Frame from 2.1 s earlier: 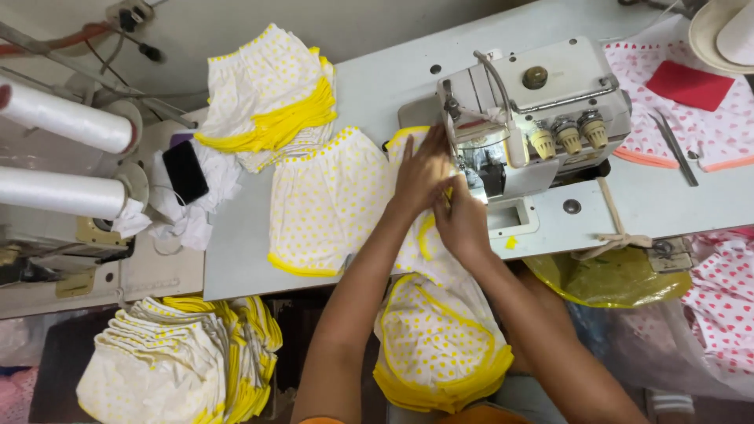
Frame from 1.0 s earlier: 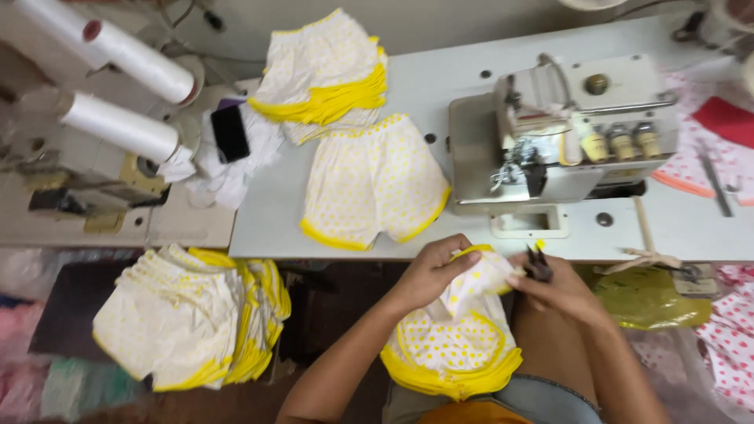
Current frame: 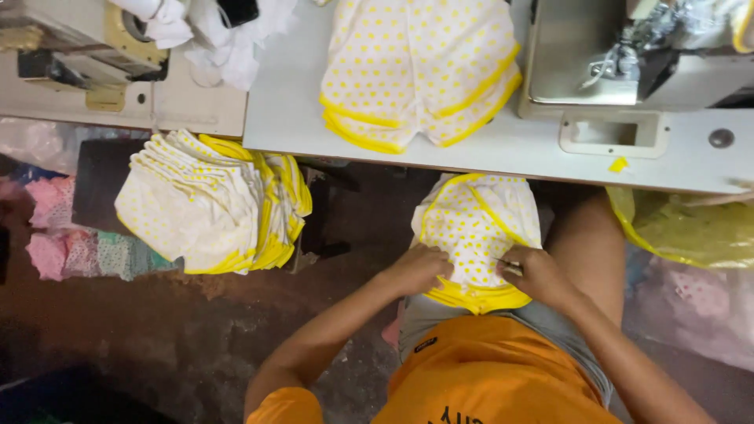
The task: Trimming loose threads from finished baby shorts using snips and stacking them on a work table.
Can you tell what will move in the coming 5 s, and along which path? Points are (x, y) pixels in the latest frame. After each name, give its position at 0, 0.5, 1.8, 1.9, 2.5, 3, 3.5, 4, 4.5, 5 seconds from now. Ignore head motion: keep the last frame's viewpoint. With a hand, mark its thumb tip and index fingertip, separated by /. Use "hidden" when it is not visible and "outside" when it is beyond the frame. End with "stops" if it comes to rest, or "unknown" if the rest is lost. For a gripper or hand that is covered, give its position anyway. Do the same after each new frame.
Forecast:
black thread snips: (510, 269) (584, 263) (514, 215) (536, 219) (683, 158) (686, 153) (687, 133) (679, 128) (688, 126) (671, 110)
yellow-dotted baby shorts: (475, 238) (490, 258) (479, 251) (485, 250) (573, 149) (574, 135) (560, 132) (565, 124) (547, 114) (578, 25)
left hand: (440, 286)/(445, 279) (434, 269)/(440, 274) (460, 223)/(456, 218) (462, 221)/(458, 215) (608, 89)/(606, 80) (609, 105)/(626, 66) (614, 38)/(616, 13) (610, 95)/(620, 90) (452, 100)/(470, 46) (532, 121)/(595, 77)
right hand: (501, 272)/(499, 263) (559, 273)/(557, 267) (496, 229)/(496, 221) (509, 231)/(510, 221) (630, 152)/(642, 140) (639, 136)/(644, 140) (641, 117)/(649, 119) (633, 118)/(639, 117) (643, 111)/(633, 114) (625, 88)/(621, 109)

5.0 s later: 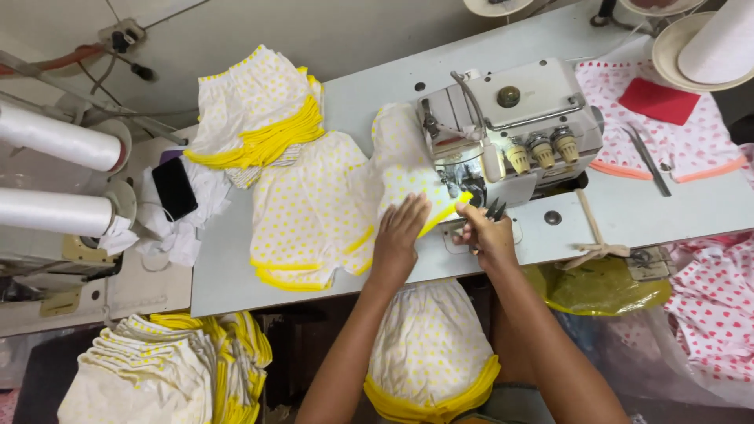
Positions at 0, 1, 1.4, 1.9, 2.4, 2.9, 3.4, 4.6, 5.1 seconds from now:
black thread snips: (494, 212) (479, 233) (507, 231) (481, 226) (450, 220) (464, 229) (486, 306) hidden (457, 380)
yellow-dotted baby shorts: (409, 174) (418, 232) (425, 236) (415, 225) (419, 254) (429, 264) (417, 330) (313, 217) (313, 217)
yellow-dotted baby shorts: (431, 345) (431, 345) (431, 345) (431, 345) (431, 345) (431, 345) (431, 345) (420, 349) (416, 348)
left hand: (407, 240)/(432, 204) (403, 234)/(409, 237) (442, 213)/(441, 185) (415, 188)/(411, 156) (412, 231)/(396, 214) (404, 252)/(403, 249) (385, 310)/(382, 327) (411, 416)/(407, 402) (400, 401)/(402, 402)
right hand: (456, 205)/(464, 218) (445, 233)/(451, 239) (479, 225)/(488, 227) (433, 211)/(436, 211) (448, 226)/(442, 208) (459, 237)/(454, 217) (459, 330)/(468, 318) (464, 399)/(462, 388) (451, 397)/(446, 385)

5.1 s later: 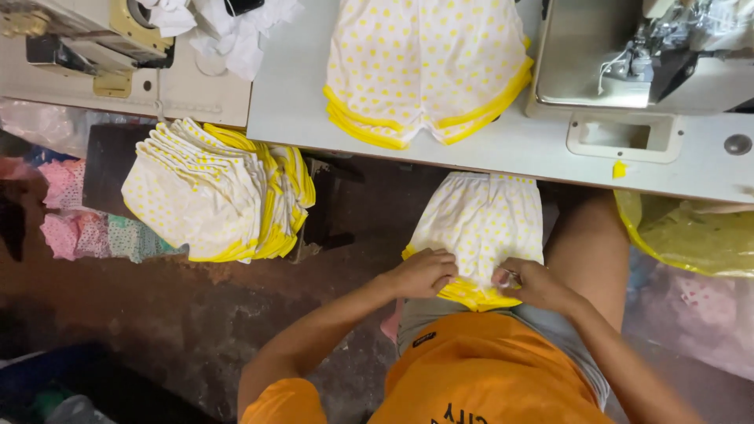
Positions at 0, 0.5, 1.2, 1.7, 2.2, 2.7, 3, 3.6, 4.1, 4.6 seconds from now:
black thread snips: (509, 279) hidden hidden (583, 204) (730, 214) (694, 164) (715, 166) (706, 141) (693, 135) (696, 131)
yellow-dotted baby shorts: (477, 238) (485, 239) (484, 242) (498, 239) (592, 209) (567, 146) (590, 147) (567, 132) (581, 128) (581, 135)
left hand: (450, 280)/(451, 281) (465, 262)/(467, 263) (473, 204)/(474, 198) (491, 196)/(488, 193) (563, 161)/(557, 161) (625, 127)/(640, 92) (613, 108)/(636, 66) (613, 21)/outside (578, 83)/(582, 82) (516, 165)/(506, 126)
right hand: (497, 292)/(495, 280) (507, 243)/(505, 237) (497, 213)/(502, 206) (550, 224)/(548, 215) (642, 208)/(654, 211) (639, 150)/(648, 148) (660, 145)/(667, 145) (654, 122)/(662, 123) (666, 110)/(647, 116) (661, 112)/(652, 114)

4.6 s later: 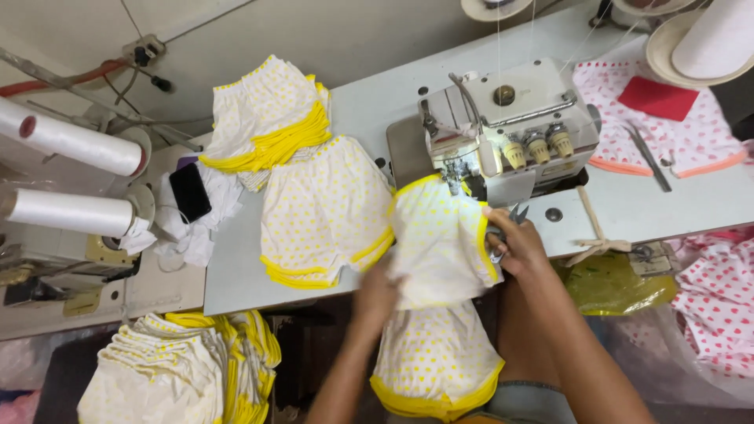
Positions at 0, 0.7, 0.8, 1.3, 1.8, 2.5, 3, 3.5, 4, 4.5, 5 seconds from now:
black thread snips: (515, 217) (495, 211) (496, 216) (503, 225) (482, 235) (507, 230) (500, 229) (492, 228) (483, 227) (429, 265) (406, 288)
yellow-dotted baby shorts: (441, 241) (401, 170) (402, 166) (404, 157) (436, 240) (426, 240) (420, 229) (428, 255) (432, 274) (331, 230) (323, 218)
left hand: (409, 275)/(392, 249) (404, 237)/(428, 194) (400, 231)/(422, 188) (388, 178)/(388, 169) (454, 223)/(453, 200) (448, 209)/(445, 187) (436, 188)/(436, 163) (422, 230)/(413, 198) (410, 252)/(409, 244) (199, 271)/(204, 261) (287, 306)/(273, 284)
right hand: (487, 212)/(486, 214) (463, 202)/(470, 221) (464, 205)/(472, 226) (477, 216)/(470, 232) (458, 232)/(460, 239) (480, 227)/(482, 228) (446, 221)/(453, 212) (459, 271)/(463, 251) (456, 229)/(455, 220) (397, 242)/(382, 243) (396, 291)/(389, 282)

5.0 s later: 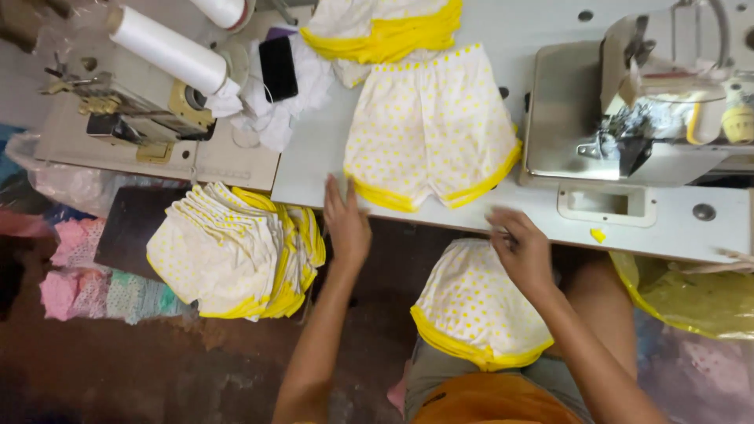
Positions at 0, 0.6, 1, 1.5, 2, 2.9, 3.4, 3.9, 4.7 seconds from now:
black thread snips: (507, 236) hidden hidden hidden (609, 261) (671, 220) (668, 210) (678, 203) (667, 200)
yellow-dotted baby shorts: (477, 306) (485, 301) (481, 302) (487, 301) (522, 269) (567, 210) (565, 204) (560, 199) (559, 196)
left hand: (367, 215)/(360, 188) (465, 289)/(466, 285) (472, 280)/(476, 270) (480, 274)/(472, 269) (514, 244)/(509, 240) (632, 193)/(628, 159) (584, 139)/(598, 120) (589, 121)/(588, 110) (588, 118)/(588, 99)
right hand: (493, 236)/(489, 224) (530, 308)/(528, 315) (503, 284)/(505, 276) (507, 284)/(511, 278) (566, 272)/(575, 262) (630, 197)/(631, 202) (633, 189)/(635, 191) (638, 181)/(640, 185) (629, 181)/(629, 182)

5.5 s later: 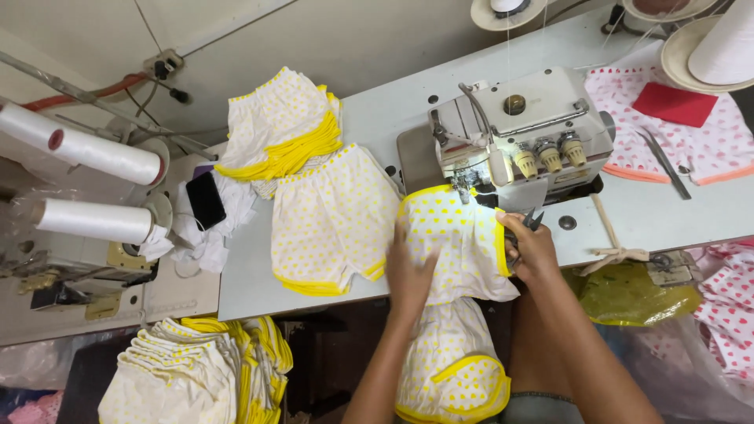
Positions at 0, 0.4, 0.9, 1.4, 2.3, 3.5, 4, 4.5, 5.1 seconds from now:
black thread snips: (531, 220) (517, 233) (508, 223) (517, 234) (513, 240) (479, 243) (414, 264) (448, 307) (465, 329)
yellow-dotted baby shorts: (456, 244) (415, 183) (416, 169) (414, 172) (447, 242) (447, 279) (314, 209) (338, 229) (338, 229)
left hand: (436, 251)/(395, 218) (462, 245)/(467, 220) (413, 234)/(429, 197) (399, 187)/(395, 181) (455, 214)/(449, 189) (418, 273)/(417, 257) (200, 290)/(201, 279) (390, 378)/(385, 368) (416, 344)/(410, 332)
right hand: (501, 214)/(502, 217) (480, 230)/(481, 231) (471, 212)/(480, 233) (488, 225)/(482, 233) (487, 234)/(493, 232) (466, 257)/(458, 236) (379, 242)/(370, 241) (429, 346)/(425, 334) (449, 332)/(451, 326)

